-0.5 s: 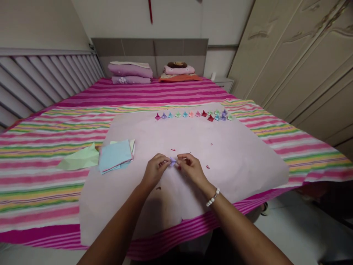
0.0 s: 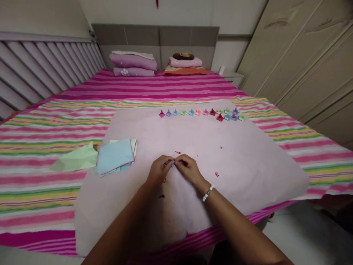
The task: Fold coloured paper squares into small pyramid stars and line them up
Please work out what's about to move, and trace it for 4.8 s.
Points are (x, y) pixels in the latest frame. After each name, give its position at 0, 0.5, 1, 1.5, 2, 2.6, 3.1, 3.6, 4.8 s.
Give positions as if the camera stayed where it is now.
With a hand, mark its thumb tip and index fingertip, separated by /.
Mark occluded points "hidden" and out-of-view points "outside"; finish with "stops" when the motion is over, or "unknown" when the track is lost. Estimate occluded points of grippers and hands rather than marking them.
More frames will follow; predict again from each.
small purple paper star: (173, 164) (173, 163) (175, 163) (174, 162) (174, 164) (174, 162) (173, 163) (205, 121) (213, 118)
left hand: (173, 161)/(175, 161) (169, 162)/(169, 162) (171, 163)/(172, 162) (171, 163)/(171, 163) (172, 165)/(175, 161) (170, 162)/(175, 159) (172, 164)/(175, 160) (171, 162)/(170, 155) (171, 162)/(172, 158)
right hand: (175, 162)/(174, 163) (179, 164)/(177, 166) (181, 164)/(178, 165) (179, 163)/(178, 166) (179, 165)/(178, 165) (180, 166)/(174, 164) (179, 164)/(176, 167) (210, 124)/(205, 124) (197, 134)/(195, 130)

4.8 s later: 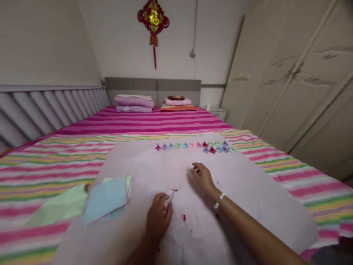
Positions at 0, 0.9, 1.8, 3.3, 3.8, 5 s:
light blue paper square: (106, 199) (112, 193) (110, 194) (95, 191) (109, 199) (185, 240)
left hand: (168, 204)/(170, 198) (117, 210)/(115, 200) (113, 209)/(112, 198) (88, 203)/(89, 211) (86, 212)/(91, 207) outside
right hand: (194, 170)/(191, 165) (172, 211)/(170, 202) (171, 210)/(170, 202) (172, 210)/(170, 202) (173, 208)/(170, 203) outside

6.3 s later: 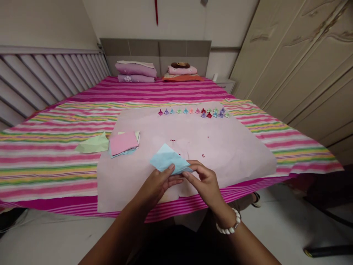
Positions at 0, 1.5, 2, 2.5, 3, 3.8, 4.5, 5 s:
light blue paper square: (170, 160) (184, 174) (183, 178) (182, 176) (184, 176) (180, 180) (178, 163) (178, 167)
left hand: (176, 165)/(182, 163) (178, 170)/(176, 168) (178, 170)/(176, 165) (177, 170)/(176, 165) (180, 170)/(178, 164) (171, 173)/(176, 157) (171, 161)/(177, 161) (178, 170)/(176, 168)
right hand: (185, 173)/(184, 174) (182, 172)/(184, 165) (192, 158)/(191, 168) (187, 165)/(185, 165) (182, 171)/(183, 163) (186, 171)/(179, 163) (184, 170)/(183, 159) (182, 169)/(184, 169)

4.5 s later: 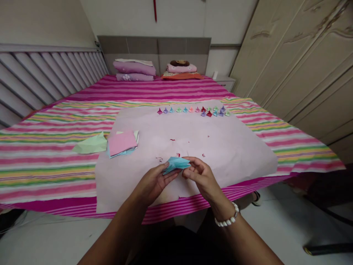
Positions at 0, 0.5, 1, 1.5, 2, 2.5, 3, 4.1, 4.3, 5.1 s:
light blue paper square: (177, 164) (177, 168) (181, 169) (184, 174) (185, 173) (180, 171) (179, 172) (176, 172) (177, 172) (176, 175)
left hand: (170, 162)/(177, 161) (178, 171)/(175, 169) (177, 176)/(173, 164) (173, 177)/(176, 180) (172, 174)/(176, 174) (174, 176)/(175, 168) (175, 180)/(175, 171) (176, 178)/(177, 172) (176, 179)/(174, 168) (167, 165)/(170, 166)
right hand: (184, 171)/(183, 160) (181, 170)/(184, 170) (179, 175)/(182, 176) (182, 176)/(182, 175) (179, 178)/(183, 178) (179, 178)/(181, 177) (179, 179)/(181, 178) (178, 176)/(182, 177) (179, 176)/(184, 177) (184, 171)/(184, 174)

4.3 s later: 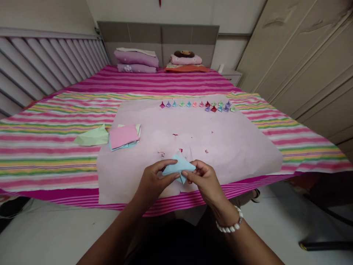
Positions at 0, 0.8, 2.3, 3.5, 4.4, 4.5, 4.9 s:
left hand: (179, 174)/(177, 163) (170, 160)/(173, 161) (173, 165)/(172, 157) (180, 167)/(177, 167) (179, 165)/(178, 169) (177, 162)/(175, 169) (180, 165)/(179, 160)
right hand: (182, 172)/(187, 173) (188, 167)/(187, 170) (182, 167)/(183, 168) (184, 169)/(184, 164) (177, 175)/(182, 180) (175, 176)/(181, 181) (178, 172)/(183, 180)

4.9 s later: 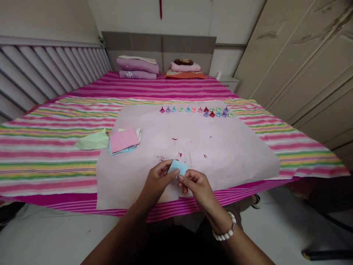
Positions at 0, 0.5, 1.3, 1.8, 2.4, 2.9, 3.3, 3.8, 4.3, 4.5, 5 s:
light blue paper square: (178, 168) (179, 173) (181, 172) (179, 171) (181, 171) (181, 173) (181, 175) (180, 168) (182, 177) (184, 176) (184, 173)
left hand: (179, 170)/(178, 164) (180, 174)/(183, 170) (177, 177)/(185, 175) (180, 177)/(184, 171) (180, 177)/(181, 169) (180, 175)/(181, 175) (178, 172)/(177, 174) (179, 170)/(180, 166) (179, 174)/(181, 171) (179, 174)/(180, 170) (182, 173)/(182, 171)
right hand: (178, 176)/(182, 184) (181, 174)/(184, 176) (181, 176)/(185, 178) (184, 175)/(182, 177) (182, 174)/(184, 176) (183, 175)/(184, 170) (187, 172)/(185, 175) (188, 171)/(187, 173) (185, 172)/(186, 180) (186, 171)/(187, 178) (182, 174)/(183, 176)

